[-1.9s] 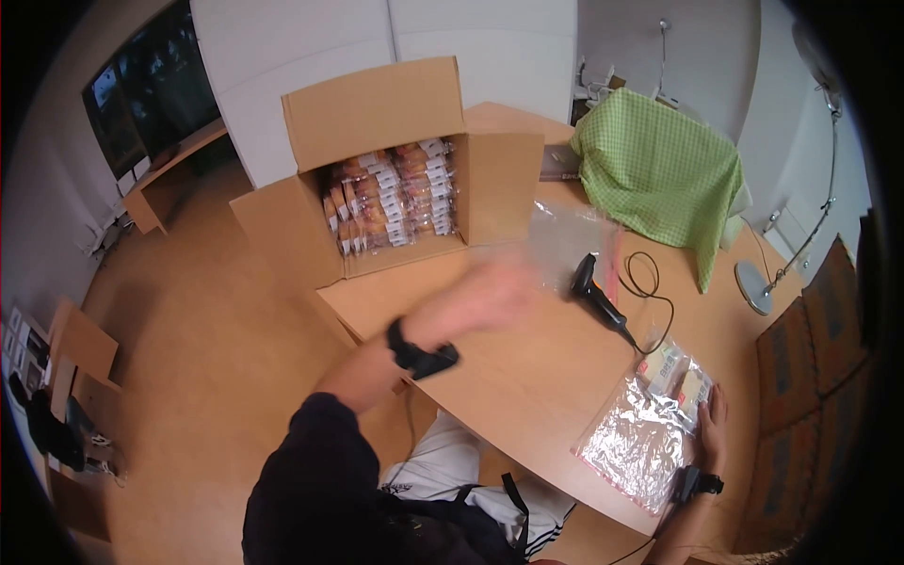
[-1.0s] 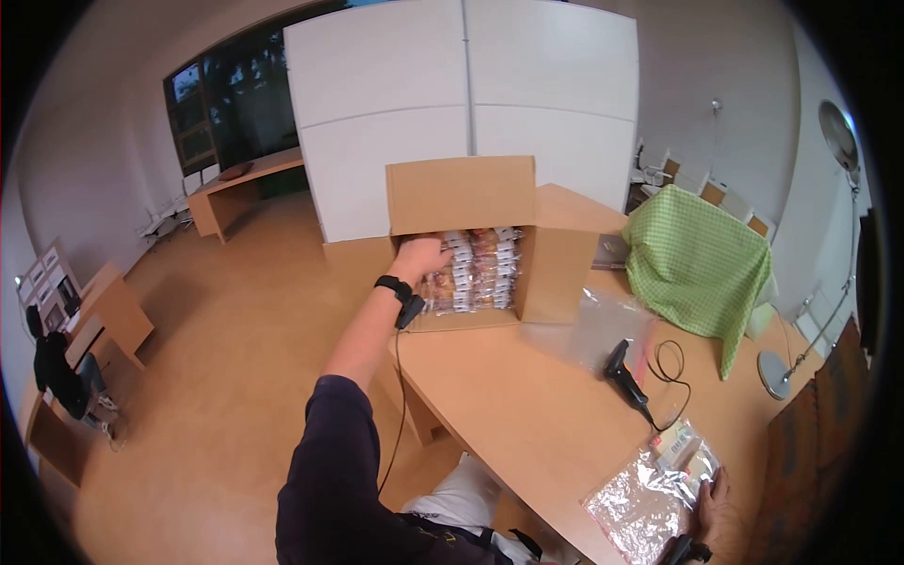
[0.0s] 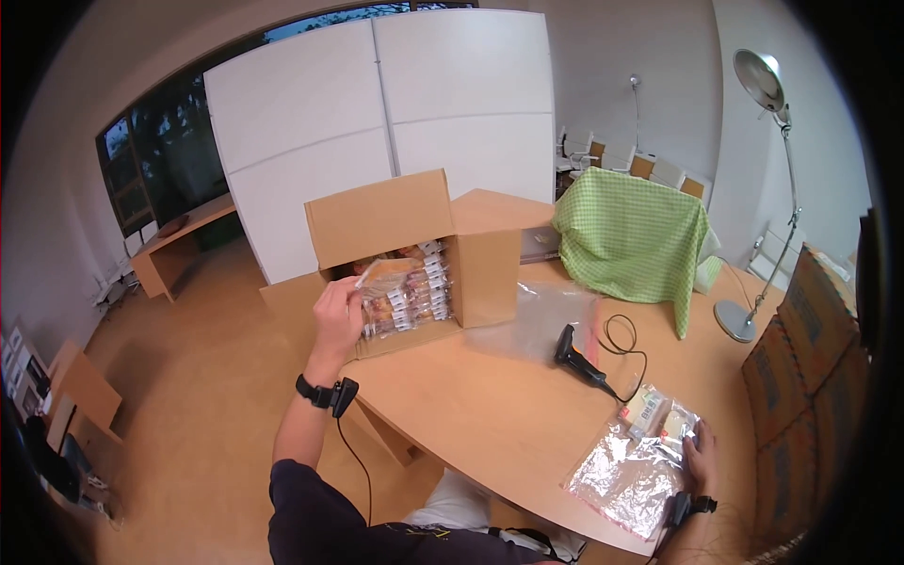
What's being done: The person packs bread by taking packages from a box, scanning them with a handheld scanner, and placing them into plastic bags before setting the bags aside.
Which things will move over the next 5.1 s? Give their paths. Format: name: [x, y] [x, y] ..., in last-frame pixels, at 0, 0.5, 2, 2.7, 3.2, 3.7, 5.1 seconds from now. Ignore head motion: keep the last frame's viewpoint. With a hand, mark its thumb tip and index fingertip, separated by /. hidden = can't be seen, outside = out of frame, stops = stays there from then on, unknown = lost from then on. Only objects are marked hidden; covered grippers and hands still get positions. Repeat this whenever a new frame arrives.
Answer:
black handheld barcode scanner: [573, 359] [573, 359] [568, 350] [581, 332] [573, 337] [583, 329] [585, 355]
wrapped bread slice: [387, 274] [487, 307] [524, 327] [521, 326] [523, 328] [524, 327] [513, 367]
left hand: [358, 292]/[358, 286] [452, 307]/[452, 309] [512, 335]/[521, 328] [511, 336]/[517, 329] [513, 337]/[519, 328] [507, 333]/[515, 328] [529, 353]/[535, 369]

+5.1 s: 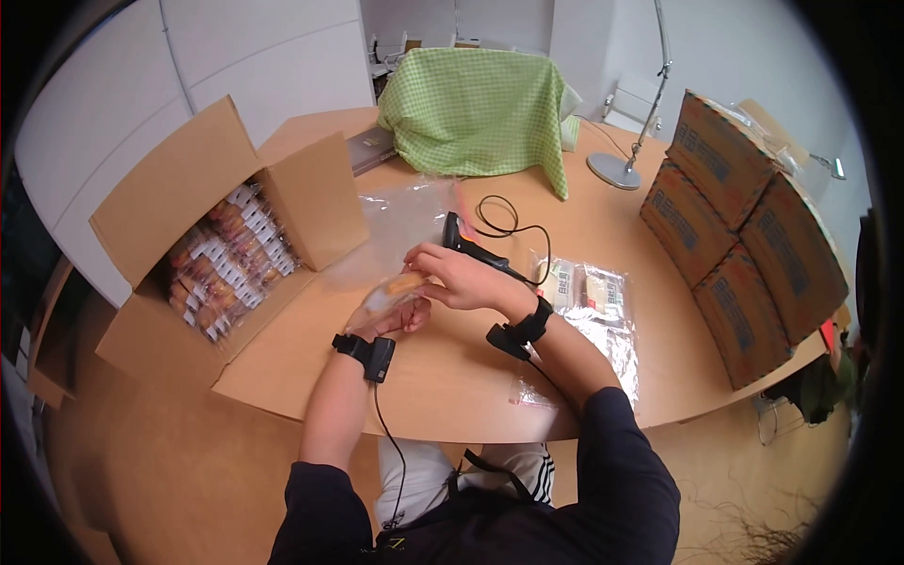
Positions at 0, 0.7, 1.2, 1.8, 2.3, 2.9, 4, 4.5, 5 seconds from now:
wrapped bread slice: [391, 297] [612, 377] [609, 448] [596, 408] [577, 359] [557, 339] [547, 348] stops
left hand: [403, 272]/[419, 288] [486, 354]/[487, 342] [542, 377]/[557, 360] [552, 357]/[549, 358] [558, 371]/[553, 369] [549, 381]/[543, 382] [529, 376]/[526, 375] [243, 241]/[233, 226] [237, 202]/[234, 208]
right hand: [424, 290]/[415, 271] [638, 383]/[631, 389] [629, 446]/[621, 449] [630, 410]/[614, 418] [586, 381]/[579, 368] [567, 381]/[587, 353] [575, 418]/[588, 425] [551, 419]/[565, 430] [550, 416]/[567, 431]

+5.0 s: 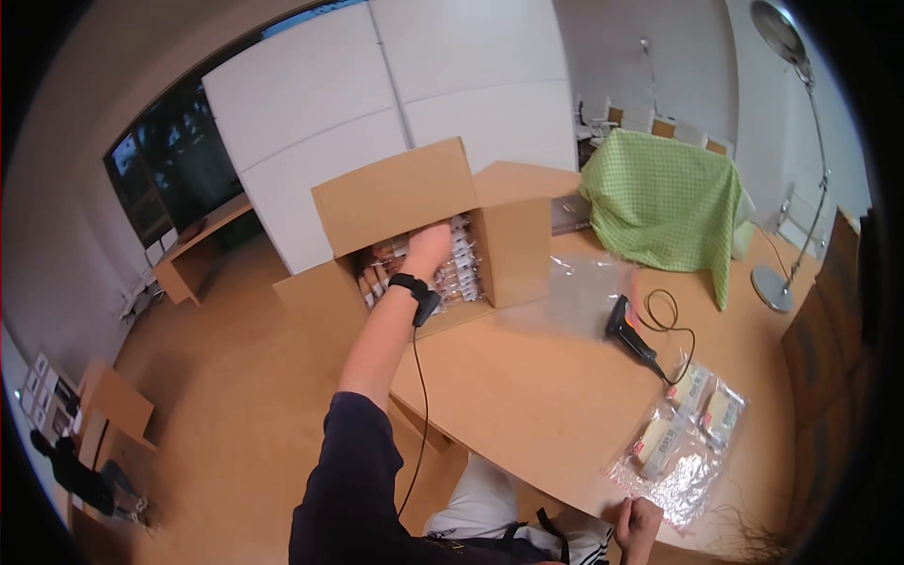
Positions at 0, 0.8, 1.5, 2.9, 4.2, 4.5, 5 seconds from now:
black handheld barcode scanner: [629, 335] [629, 335] [629, 335] [607, 305] [606, 299] [601, 302] [610, 311]
wrapped bread slice: [441, 234] [554, 317] [575, 304] [558, 299] [536, 312] [509, 325] [537, 357]
left hand: [448, 226]/[442, 229] [521, 285]/[527, 286] [544, 308]/[553, 302] [544, 320]/[550, 300] [526, 301]/[530, 297] [526, 304]/[525, 317] [559, 345]/[564, 364]
right hand: [627, 500]/[632, 520] [628, 499]/[630, 517] [627, 390]/[639, 364] [609, 329]/[611, 325] [602, 314]/[618, 295] [602, 325]/[614, 298] [550, 363]/[553, 342]

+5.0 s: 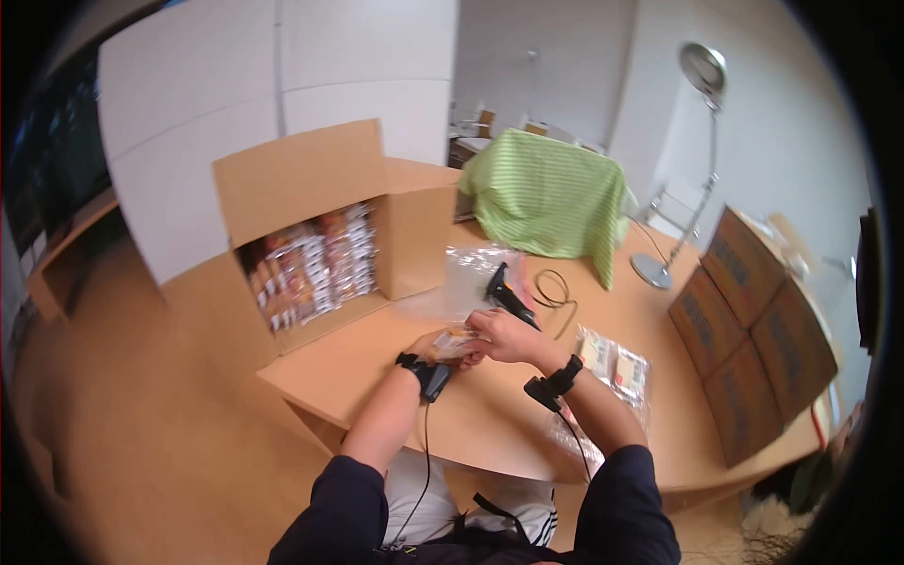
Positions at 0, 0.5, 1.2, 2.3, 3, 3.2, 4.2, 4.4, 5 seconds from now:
clear plastic bag holding bread packs: [605, 395] [605, 395] [621, 396] [615, 393] [617, 390] [617, 391] [614, 398] [617, 392] [637, 360]
wrapped bread slice: [576, 404] [576, 404] [576, 404] [576, 404] [576, 404] [576, 404] [579, 412] [591, 403] [622, 379]
wrapped bread slice: [455, 343] [617, 420] [616, 494] [627, 429] [633, 413] [635, 411] [635, 412] [641, 402] [656, 376]
left hand: [473, 330]/[480, 347] [517, 369]/[515, 374] [598, 434]/[624, 406] [590, 419]/[609, 401] [597, 426]/[615, 403] [591, 431]/[608, 410] [589, 371]/[585, 346] [586, 363]/[585, 346] [577, 364]/[581, 352]
right hand: [473, 346]/[472, 326] [631, 425]/[638, 406] [631, 500]/[629, 475] [631, 465]/[638, 448] [606, 454]/[614, 432] [606, 448]/[615, 427] [585, 405]/[606, 375] unknown

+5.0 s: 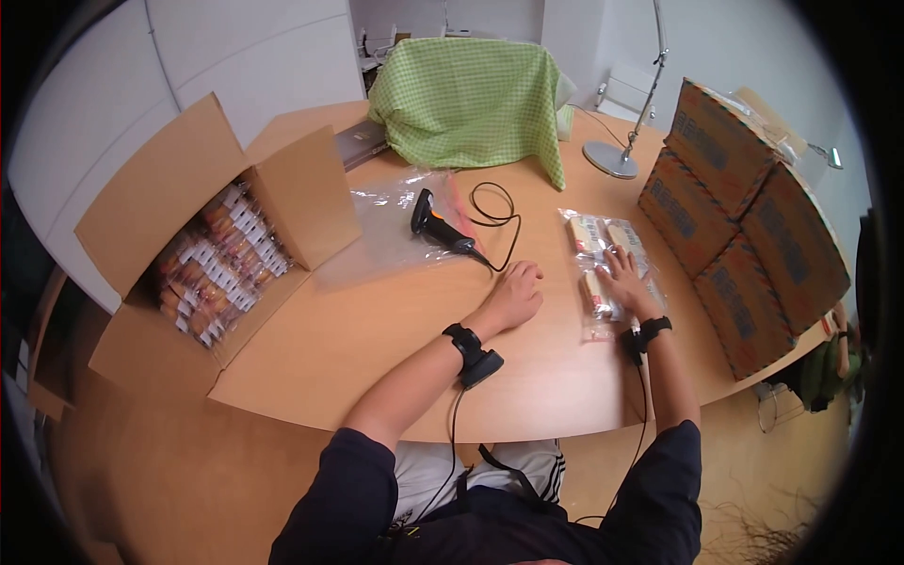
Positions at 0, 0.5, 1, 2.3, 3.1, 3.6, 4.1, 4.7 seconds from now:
black handheld barcode scanner: [436, 226] [436, 226] [436, 226] [436, 226] [462, 201] [487, 201] [486, 197] [494, 208]
clear plastic bag holding bread packs: [610, 273] [617, 256] [617, 252] [622, 263] stops
wrapped bread slice: [597, 294] [609, 282] stops
wrapped bread slice: [637, 288] [642, 274] [642, 269] hidden [649, 281] stops
left hand: [536, 292]/[538, 276] [532, 292]/[535, 286] [530, 293]/[533, 289] [530, 299]/[532, 284] [514, 316]/[516, 313] [521, 313]/[523, 309] [524, 310]/[527, 304] [528, 304]/[531, 297]
right hand: [598, 271]/[607, 254] [607, 260]/[617, 244] [610, 260]/[617, 244] [457, 272]/[447, 240] [461, 223]/[475, 209] [484, 220]/[499, 209] [486, 212]/[495, 194] [441, 259]/[439, 226]

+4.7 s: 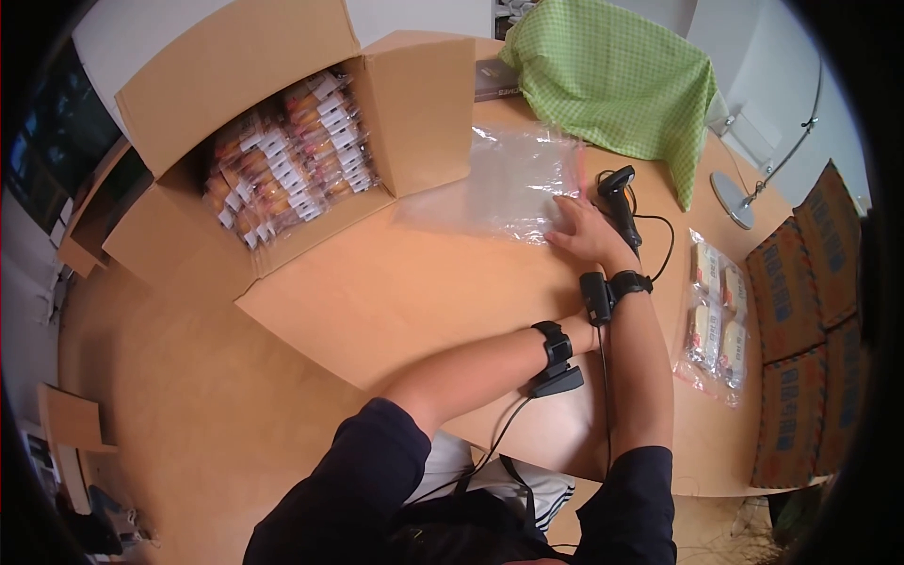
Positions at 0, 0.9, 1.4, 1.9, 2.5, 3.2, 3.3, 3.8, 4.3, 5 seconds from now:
empty clear plastic bag with red strip: [508, 184] [509, 180] [558, 237] [527, 349] [534, 351] [530, 374] stops
wrapped bread slice: hidden hidden hidden hidden hidden hidden hidden [234, 147] [308, 196] [542, 212]
left hand: [620, 323]/[624, 315] [634, 323]/[641, 315] [633, 352]/[651, 332] [562, 435]/[565, 416] [537, 407]/[544, 367] [368, 276]/[387, 253] [309, 196]/[320, 164] [241, 163]/[238, 152] [247, 195]/[245, 194] [508, 199]/[519, 201]
right hand: [551, 236]/[558, 199] [576, 200]/[575, 193] [662, 276]/[661, 265] [584, 381]/[582, 365] [642, 330]/[633, 328] [618, 354]/[615, 342] [619, 355]/[617, 341] [624, 354]/[620, 340] [627, 348]/[622, 340] [635, 335]/[627, 327]

